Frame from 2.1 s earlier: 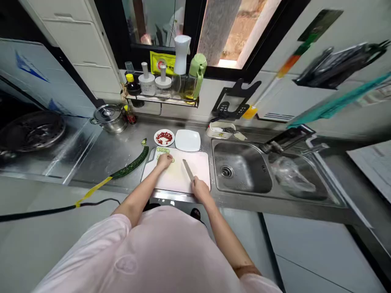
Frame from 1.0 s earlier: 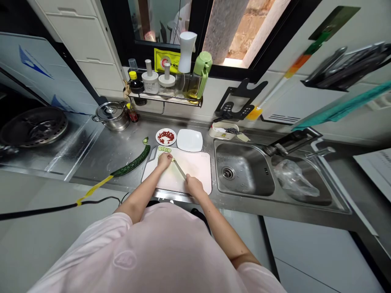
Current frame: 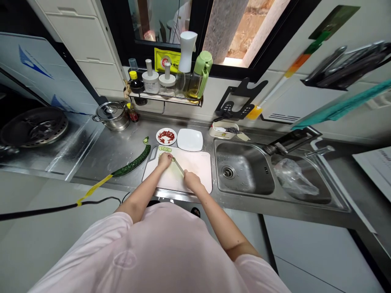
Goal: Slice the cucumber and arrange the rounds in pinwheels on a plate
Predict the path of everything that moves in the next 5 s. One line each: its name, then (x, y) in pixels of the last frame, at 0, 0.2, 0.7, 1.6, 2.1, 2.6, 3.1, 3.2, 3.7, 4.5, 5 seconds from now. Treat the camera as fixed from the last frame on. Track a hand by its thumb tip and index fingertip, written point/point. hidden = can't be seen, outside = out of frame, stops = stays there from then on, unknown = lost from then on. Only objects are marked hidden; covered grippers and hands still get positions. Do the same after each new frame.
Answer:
kitchen knife with black handle: (180, 168) (180, 168) (179, 167) (180, 168) (180, 168) (182, 172) (180, 168) (180, 168) (184, 174) (192, 171) (191, 172)
round cucumber slice: (173, 160) (173, 159) (172, 159) (173, 159) (173, 160) (173, 160) (173, 159) (173, 159) (174, 159) (173, 159) (164, 159)
left hand: (170, 158)/(172, 158) (170, 158)/(172, 157) (169, 158)/(172, 157) (170, 158)/(172, 158) (169, 158)/(172, 158) (169, 158)/(172, 158) (170, 158)/(172, 157) (169, 158)/(172, 158) (173, 159)/(173, 156) (172, 160)/(173, 158) (164, 160)/(164, 158)
right hand: (188, 177)/(185, 175) (187, 177)/(185, 175) (187, 177)/(184, 175) (187, 178)/(184, 175) (187, 178)/(185, 176) (190, 182)/(187, 180) (187, 178)/(184, 176) (187, 178)/(185, 176) (191, 182)/(190, 183) (195, 181)/(195, 181) (196, 186)/(200, 174)

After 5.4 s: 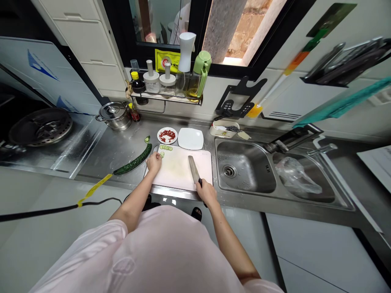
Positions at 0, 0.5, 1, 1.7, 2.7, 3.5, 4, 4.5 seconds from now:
kitchen knife with black handle: (194, 170) (193, 171) (194, 171) (194, 170) (192, 169) (184, 172) stops
round cucumber slice: hidden hidden hidden (170, 149) (175, 157) stops
left hand: (159, 157)/(160, 155) (160, 157)/(160, 156) (168, 151)/(168, 148) (169, 150)/(169, 148) (173, 158)/(173, 156) stops
right hand: (198, 182)/(200, 184) (197, 184)/(200, 185) (198, 183)/(201, 186) (198, 184)/(201, 187) (197, 183)/(200, 185) (190, 186)/(193, 187) stops

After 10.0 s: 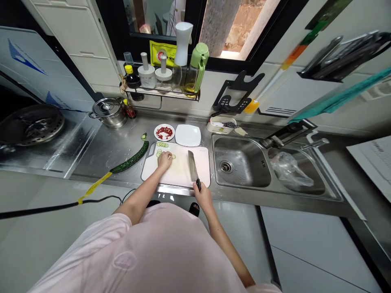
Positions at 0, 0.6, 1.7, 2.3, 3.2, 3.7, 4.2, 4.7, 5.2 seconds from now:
round cucumber slice: (173, 156) (174, 156) (173, 157) (160, 155) hidden hidden hidden hidden (159, 152)
round cucumber slice: hidden hidden hidden hidden (166, 145) (166, 145) (167, 146) (171, 151) (174, 158)
left hand: (171, 157)/(171, 156) (173, 157)/(172, 155) (173, 160)/(174, 158) (157, 157)/(158, 154) (165, 148)/(166, 144) (166, 146)/(166, 144) (167, 147)/(168, 147) (170, 151)/(170, 151) (172, 158)/(174, 158)

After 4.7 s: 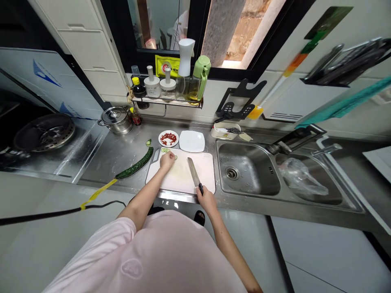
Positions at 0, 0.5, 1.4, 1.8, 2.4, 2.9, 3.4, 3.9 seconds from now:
kitchen knife with black handle: (194, 173) (194, 174) (187, 178) stops
round cucumber slice: (175, 157) (179, 164) stops

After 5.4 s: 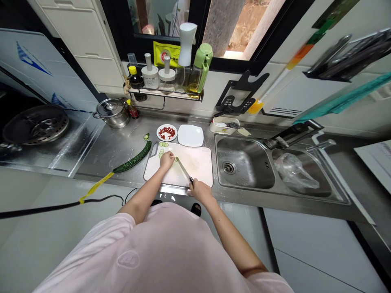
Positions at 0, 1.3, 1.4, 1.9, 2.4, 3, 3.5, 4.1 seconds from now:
round cucumber slice: (177, 159) (176, 159) (176, 159) (176, 159) (177, 159) (177, 158) (162, 158) (160, 157)
left hand: (173, 158)/(173, 156) (172, 158)/(173, 156) (172, 158)/(173, 156) (172, 157)/(173, 156) (178, 160)/(177, 157) (177, 159)/(176, 159) (162, 158)/(161, 156) (160, 157)/(159, 153)

